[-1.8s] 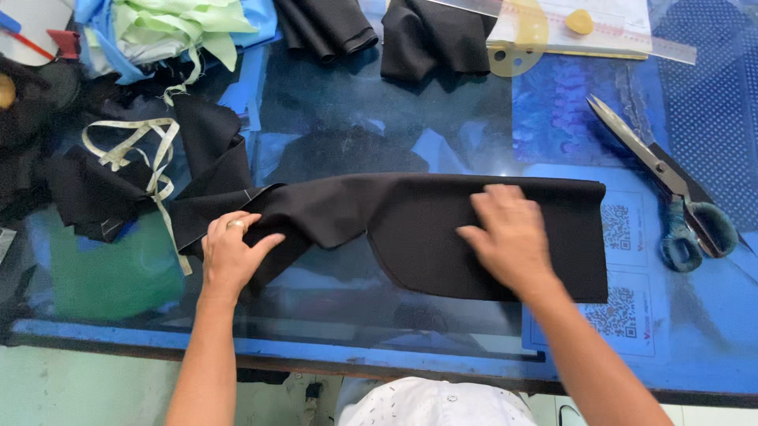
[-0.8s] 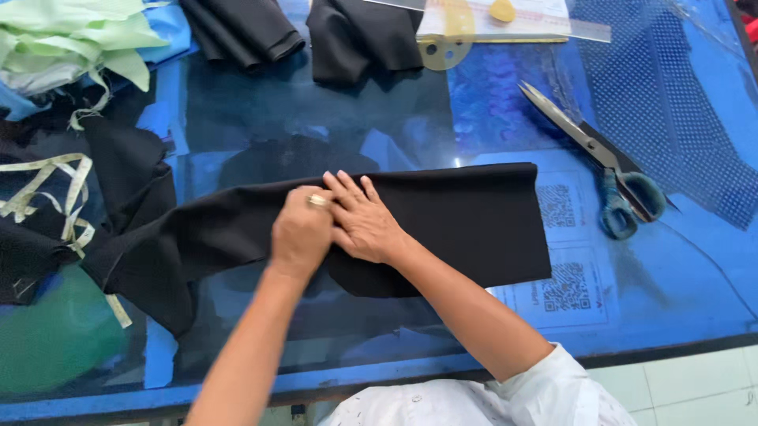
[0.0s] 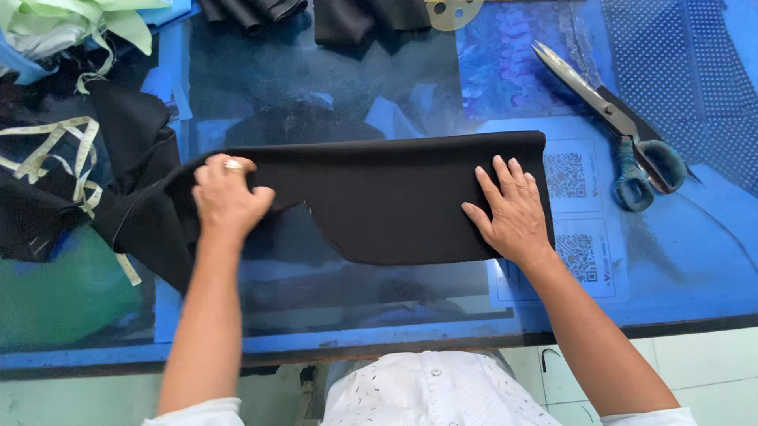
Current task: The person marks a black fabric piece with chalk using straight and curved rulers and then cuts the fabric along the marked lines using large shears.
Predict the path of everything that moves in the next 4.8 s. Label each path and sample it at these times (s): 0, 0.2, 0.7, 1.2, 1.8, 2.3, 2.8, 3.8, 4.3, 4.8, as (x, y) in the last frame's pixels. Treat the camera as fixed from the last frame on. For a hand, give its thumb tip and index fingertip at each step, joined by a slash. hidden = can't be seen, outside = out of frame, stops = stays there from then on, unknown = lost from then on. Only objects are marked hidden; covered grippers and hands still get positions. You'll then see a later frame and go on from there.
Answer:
long plain black fabric piece: (349, 199) (357, 196) (355, 179) (354, 196) (372, 192) stops
chalk-marked black fabric piece: (370, 18) (370, 18) (370, 18) (370, 18) (370, 18) (370, 18) (370, 18) outside (335, 67) (417, 165)
left hand: (258, 191)/(252, 172) (296, 186)/(301, 179) (371, 233)/(370, 225) (310, 234)/(311, 201) (400, 200)/(385, 153) (351, 185)/(322, 139) (354, 183)/(321, 139) outside (334, 36)/(312, 36) (364, 174)/(354, 146)
right hand: (464, 203)/(479, 170) (434, 220)/(439, 206) (520, 240)/(538, 238) (528, 241)/(553, 224) (442, 194)/(462, 147) (443, 192)/(464, 141) (421, 9)/(419, 10) outside outside (488, 169)/(497, 150)

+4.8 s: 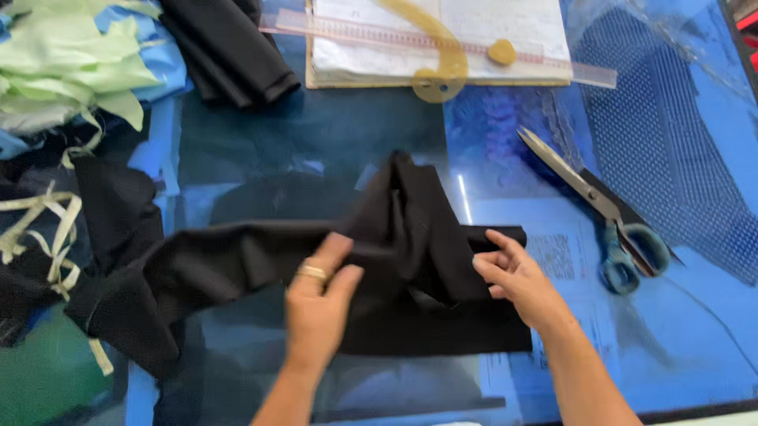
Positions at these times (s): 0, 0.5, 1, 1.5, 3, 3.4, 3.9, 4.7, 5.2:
chalk-marked black fabric piece: (409, 243) (369, 274) (364, 285) (420, 335) (329, 297) (319, 289) (331, 317) (349, 266) (352, 266)
left hand: (355, 271)/(345, 241) (238, 289)/(229, 276) (381, 379)/(378, 345) (184, 320)/(193, 329) (181, 338)/(138, 347) (272, 308)/(256, 281) (246, 313)/(243, 295) (204, 298)/(207, 301) (217, 305)/(229, 311)
right hand: (480, 260)/(487, 233) (530, 255)/(525, 239) (497, 324)/(507, 300) (586, 365)/(550, 282) (482, 284)/(481, 278) (447, 235)/(454, 216) (561, 348)/(555, 334) (517, 327)/(516, 323) (514, 316)/(514, 300)

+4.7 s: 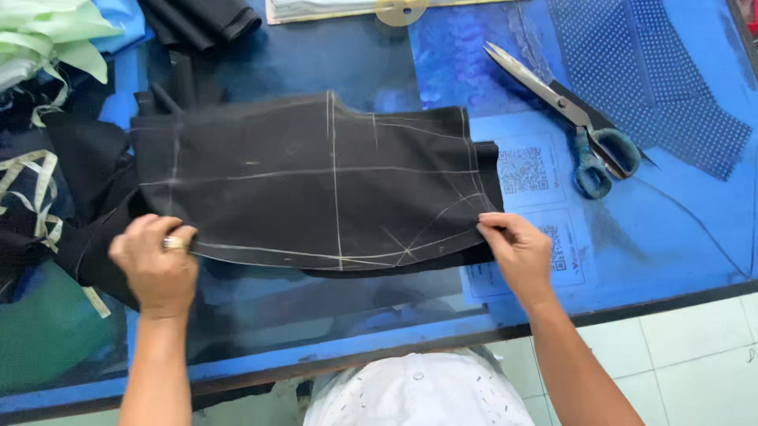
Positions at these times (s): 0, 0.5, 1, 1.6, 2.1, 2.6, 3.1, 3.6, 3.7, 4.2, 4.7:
chalk-marked black fabric piece: (320, 183) (325, 186) (327, 190) (322, 193) (310, 201) (312, 198) (320, 196) (310, 195) (310, 195) (310, 195) (316, 199)
left hand: (182, 225)/(185, 228) (196, 233)/(209, 238) (216, 252)/(227, 238) (310, 218)/(289, 177) (356, 219)/(353, 188) (323, 232)/(316, 201) (336, 229)/(323, 197) (397, 214)/(392, 173) (401, 215)/(392, 172) (297, 209)/(271, 174) (396, 235)/(396, 210)
right hand: (486, 224)/(485, 220) (486, 220)/(485, 206) (488, 217)/(506, 193) (473, 208)/(488, 179) (464, 194)/(476, 167) (473, 198)/(479, 168) (480, 198)/(487, 170) (397, 190)/(414, 152) (411, 186)/(434, 148) (410, 192)/(437, 155) (420, 279)/(420, 279)

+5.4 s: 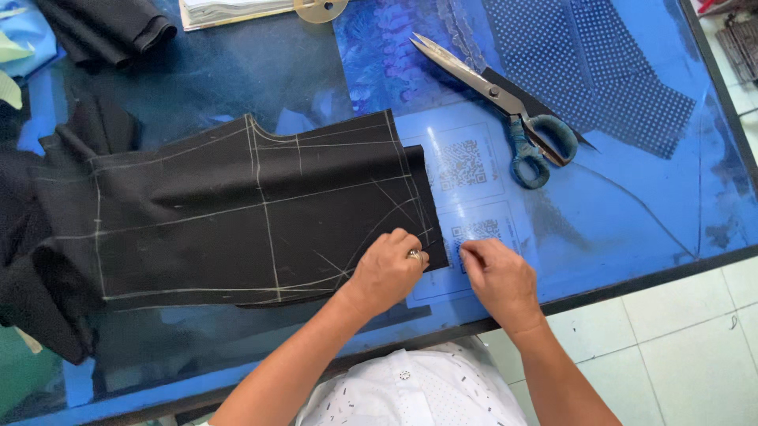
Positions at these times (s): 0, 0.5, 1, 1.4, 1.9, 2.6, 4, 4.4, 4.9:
chalk-marked black fabric piece: (249, 211) (249, 210) (245, 214) (269, 211) stops
large blue-handled shears: (508, 103) (508, 103) (508, 103) (508, 103) (506, 105) (565, 163) (493, 206) (470, 226) (445, 242)
left hand: (423, 253)/(412, 263) (423, 249)/(419, 255) (281, 238)/(264, 215) (277, 258)/(246, 223) (437, 273)/(424, 261) (443, 255)/(437, 256) (437, 257)/(443, 264) (437, 258)/(442, 270) (442, 270)/(445, 271)
right hand: (460, 252)/(460, 250) (460, 244)/(459, 241) (423, 232)/(423, 228) (466, 178)/(461, 165) (542, 165)/(538, 108) (637, 149)/(603, 150) (552, 198)/(524, 192) (523, 219)/(512, 223) (501, 236)/(497, 238)

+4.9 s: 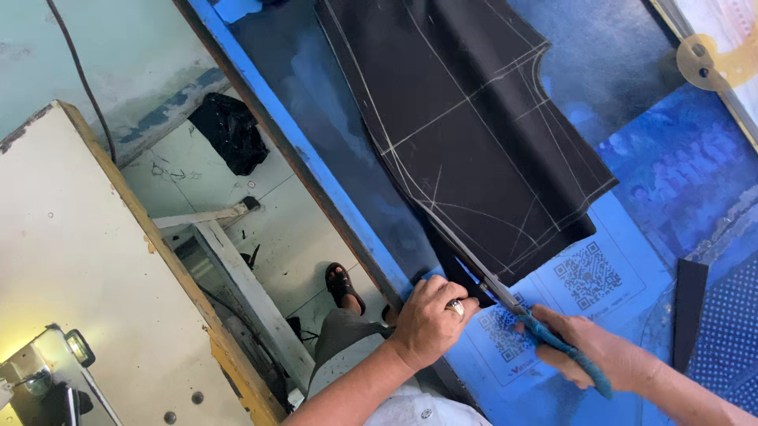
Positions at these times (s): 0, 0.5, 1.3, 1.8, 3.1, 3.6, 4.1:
large blue-handled shears: (500, 293) (475, 272) (438, 241) (423, 230) (418, 413) (459, 350) (463, 353)
thin black fabric strip: (450, 263) (446, 255) (437, 264) (432, 260) (634, 270) stops
left hand: (473, 301)/(473, 304) (477, 307)/(459, 314) (461, 320)/(462, 312) (460, 334)/(457, 324) (505, 252)/(558, 224) (503, 256)/(567, 218) (502, 257)/(567, 217)
right hand: (537, 350)/(530, 347) (506, 332)/(487, 320) (458, 299)/(449, 293) (443, 280)/(434, 279) outside (402, 375)/(409, 372) (406, 389)/(396, 386)

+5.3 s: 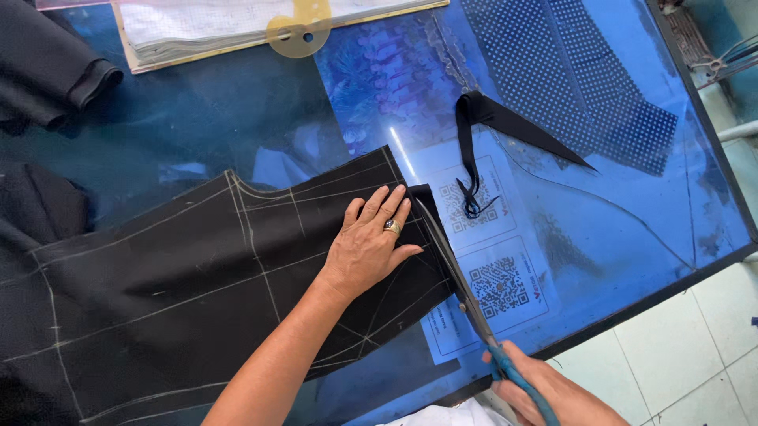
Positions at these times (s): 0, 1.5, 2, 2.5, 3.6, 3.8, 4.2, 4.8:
large blue-handled shears: (475, 317) (608, 200) (592, 146) hidden (603, 13) stops
clear straight ruler: hidden outside outside outside outside outside (390, 45) (444, 274)
yellow tailor's chalk: hidden outside outside outside outside outside (379, 25) (513, 371)
yellow curved ruler: (306, 24) (306, 24) (306, 24) (306, 24) outside outside outside (357, 3)
pointed black fabric scrap: (527, 130) (527, 130) (582, 206) hidden hidden hidden hidden hidden
thin black fabric strip: (467, 156) (467, 156) (463, 257) hidden hidden hidden hidden hidden
left hand: (420, 247)/(407, 201) (502, 228)/(490, 150) (555, 226)/(551, 209) (487, 335)/(482, 347) (327, 60)/(325, 39) (321, 19)/(320, 15) outside (406, 286)/(406, 267)
right hand: (495, 358)/(478, 355) (578, 247)/(586, 238) (574, 209)/(592, 163) (483, 224)/(482, 224) outside outside (382, 39)/(403, 49) (515, 378)/(508, 379)

